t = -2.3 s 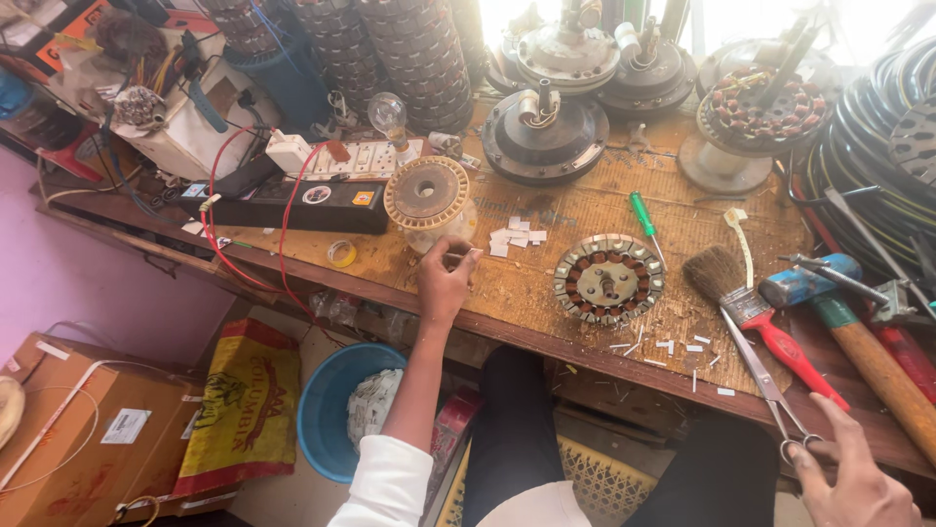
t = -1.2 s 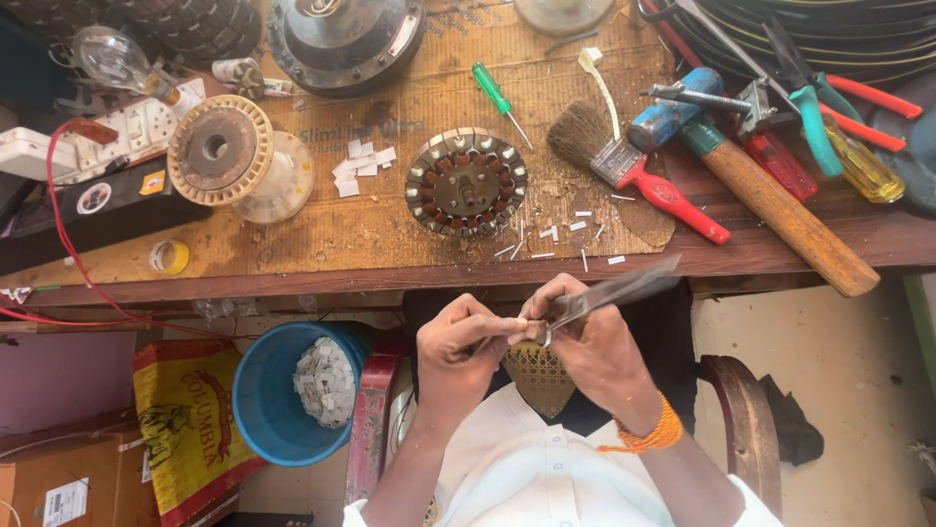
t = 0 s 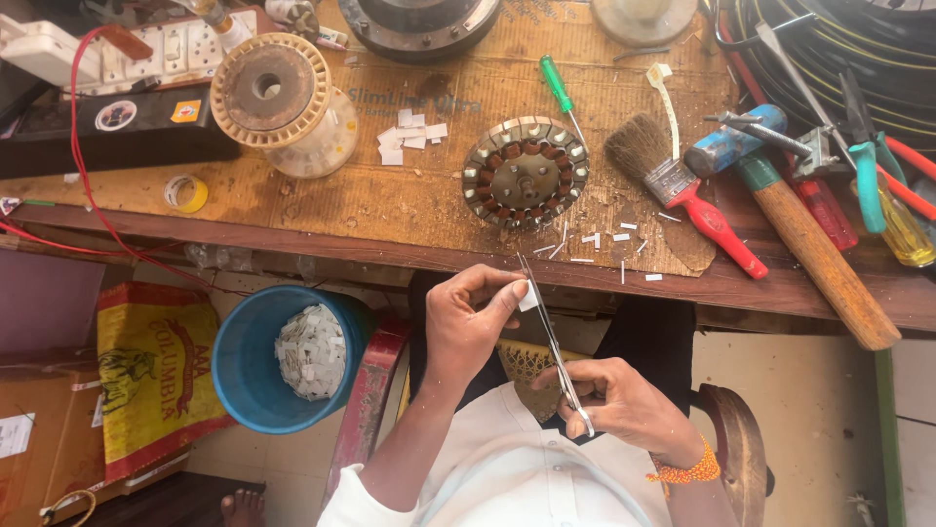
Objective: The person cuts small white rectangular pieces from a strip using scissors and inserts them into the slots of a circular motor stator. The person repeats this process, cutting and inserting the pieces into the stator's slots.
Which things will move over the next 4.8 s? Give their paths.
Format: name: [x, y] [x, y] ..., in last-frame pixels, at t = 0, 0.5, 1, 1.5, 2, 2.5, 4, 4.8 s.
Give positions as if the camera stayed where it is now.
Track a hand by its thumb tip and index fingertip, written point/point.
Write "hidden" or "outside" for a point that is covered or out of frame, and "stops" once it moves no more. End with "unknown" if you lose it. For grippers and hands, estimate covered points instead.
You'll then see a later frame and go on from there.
steel scissors: [553, 344] [554, 345] [660, 293] [624, 307] [614, 324] [642, 315] [537, 360] [581, 354]
small white paper piece: [526, 296] [520, 295] [502, 307] [549, 351] [543, 349] [541, 338] [506, 311] [499, 310]
left hand: [522, 285]/[524, 282] [518, 279]/[521, 280] [515, 309]/[519, 281] [545, 358]/[545, 342] [552, 359]/[540, 348] [540, 341]/[538, 312] [497, 304]/[499, 298] [493, 298]/[494, 297]
right hand: [562, 435]/[538, 393] [572, 418]/[545, 392] [596, 369]/[578, 312] [558, 354]/[563, 332] [543, 358]/[560, 343] [554, 348]/[566, 329] [553, 440]/[527, 411] [565, 413]/[555, 390]

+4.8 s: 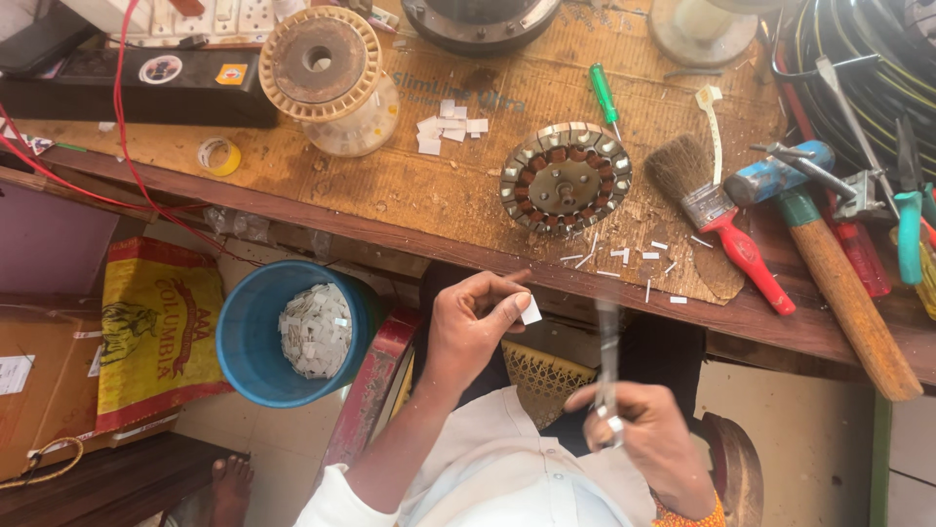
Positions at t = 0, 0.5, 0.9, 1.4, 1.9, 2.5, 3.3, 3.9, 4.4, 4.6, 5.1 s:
steel scissors: [608, 366] [701, 331] [714, 337] [585, 387] [578, 381] [573, 386] [681, 279] stops
small white paper piece: [529, 310] [588, 335] [597, 334] [580, 312] [571, 315] [562, 312] [554, 354] [591, 363] [600, 366] [605, 357] [619, 354]
left hand: [525, 298]/[526, 297] [576, 336]/[573, 336] [580, 331]/[578, 324] [572, 309]/[574, 297] [561, 313]/[564, 305] [554, 305]/[558, 303] [545, 345]/[548, 347] [586, 365]/[581, 360] [596, 356]/[596, 359] [596, 356]/[591, 358] [617, 364]/[617, 349]
right hand: [582, 422]/[573, 397] [603, 346]/[616, 327] [621, 358]/[623, 341] [579, 470]/[561, 419] [573, 466]/[558, 433] [568, 468]/[559, 447] [731, 298]/[738, 277] [598, 369]/[607, 359] [606, 363]/[616, 359] [612, 366]/[621, 353] [632, 353]/[626, 349]

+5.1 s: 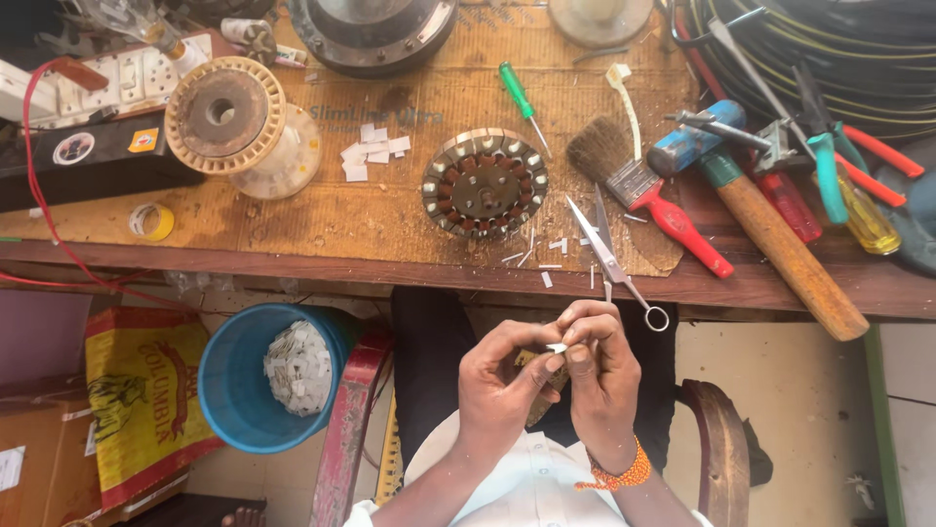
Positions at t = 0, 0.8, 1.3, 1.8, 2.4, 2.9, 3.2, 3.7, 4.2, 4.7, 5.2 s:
small white paper piece: [557, 347] [540, 361] [538, 371] [538, 354] [554, 377] [579, 346] [656, 334] [564, 252] [549, 250] [543, 257] [534, 253]
circular motor stator with shaft: [484, 184] [484, 184] [484, 184] [484, 184] [484, 184] [484, 184] [484, 184] [527, 227] [522, 242] stops
left hand: [557, 356]/[554, 342] [540, 365]/[532, 357] [537, 373]/[527, 367] [532, 359]/[528, 350] [551, 384]/[558, 361] [564, 356]/[554, 318] [493, 179]/[459, 118] [528, 237]/[522, 197] [522, 259]/[527, 224] [528, 260]/[531, 225] [527, 267]/[528, 218]
right hand: [569, 344]/[566, 340] [552, 360]/[557, 354] [547, 377]/[554, 361] [541, 359]/[551, 345] [571, 370]/[568, 369] [595, 351]/[587, 342] [660, 337]/[653, 322] [576, 255]/[584, 240] [563, 257]/[559, 250] [563, 259]/[555, 252] [554, 258]/[553, 242]

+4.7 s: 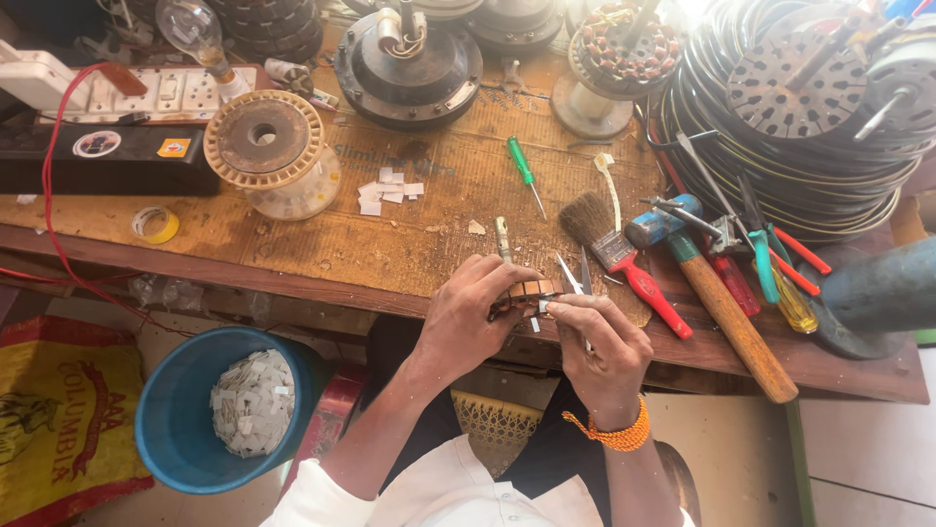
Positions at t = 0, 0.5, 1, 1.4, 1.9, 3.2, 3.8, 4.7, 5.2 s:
small white paper piece: [543, 306] [536, 301] [534, 300] [536, 301] [527, 301] [522, 328] [519, 334] hidden hidden
circular motor stator with shaft: [524, 296] [519, 292] [520, 291] [531, 289] [519, 291] [515, 312] [512, 317] stops
left hand: [528, 308]/[536, 277] [531, 312]/[536, 270] [522, 311]/[526, 281] [527, 311]/[529, 278] [520, 312]/[523, 283] [520, 333]/[499, 299] [519, 337]/[495, 309] [517, 358]/[501, 323] [521, 342]/[503, 308]
right hand: [558, 310]/[554, 302] [552, 308]/[553, 294] [548, 307]/[549, 300] [566, 313]/[550, 295] [551, 315]/[538, 297] [525, 332]/[536, 290] [523, 333]/[530, 298] [525, 349]/[530, 319] [525, 339]/[539, 304]

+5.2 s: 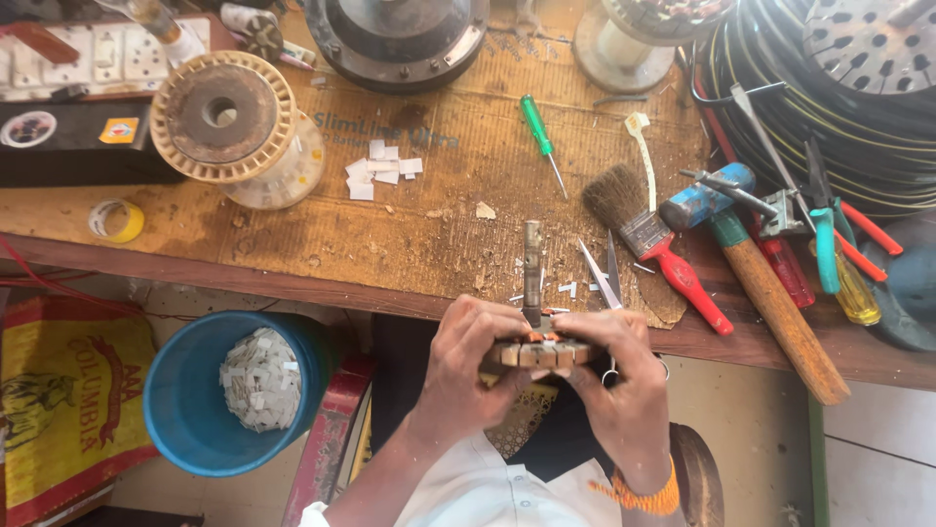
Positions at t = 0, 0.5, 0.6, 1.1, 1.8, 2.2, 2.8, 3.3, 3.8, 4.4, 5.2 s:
circular motor stator with shaft: [538, 351] [553, 342] [551, 339] [520, 313] [530, 268] [509, 266] [520, 244] [499, 213] stops
left hand: [545, 367]/[524, 332] [543, 356]/[554, 328] [542, 351]/[550, 324] [515, 328]/[495, 289] [508, 275]/[505, 238] [488, 271]/[480, 238] [504, 253]/[500, 211] [428, 241]/[385, 146] [383, 239]/[346, 137] [386, 227]/[335, 123] [361, 217]/[362, 160]
right hand: [550, 363]/[566, 320] [557, 347]/[578, 293] [553, 346]/[573, 294] [541, 317]/[549, 278] [537, 298]/[551, 256] [558, 391]/[556, 376] [556, 355]/[551, 348] [605, 362]/[611, 345] [609, 376]/[609, 351] [603, 369]/[614, 346] [597, 388]/[612, 364]

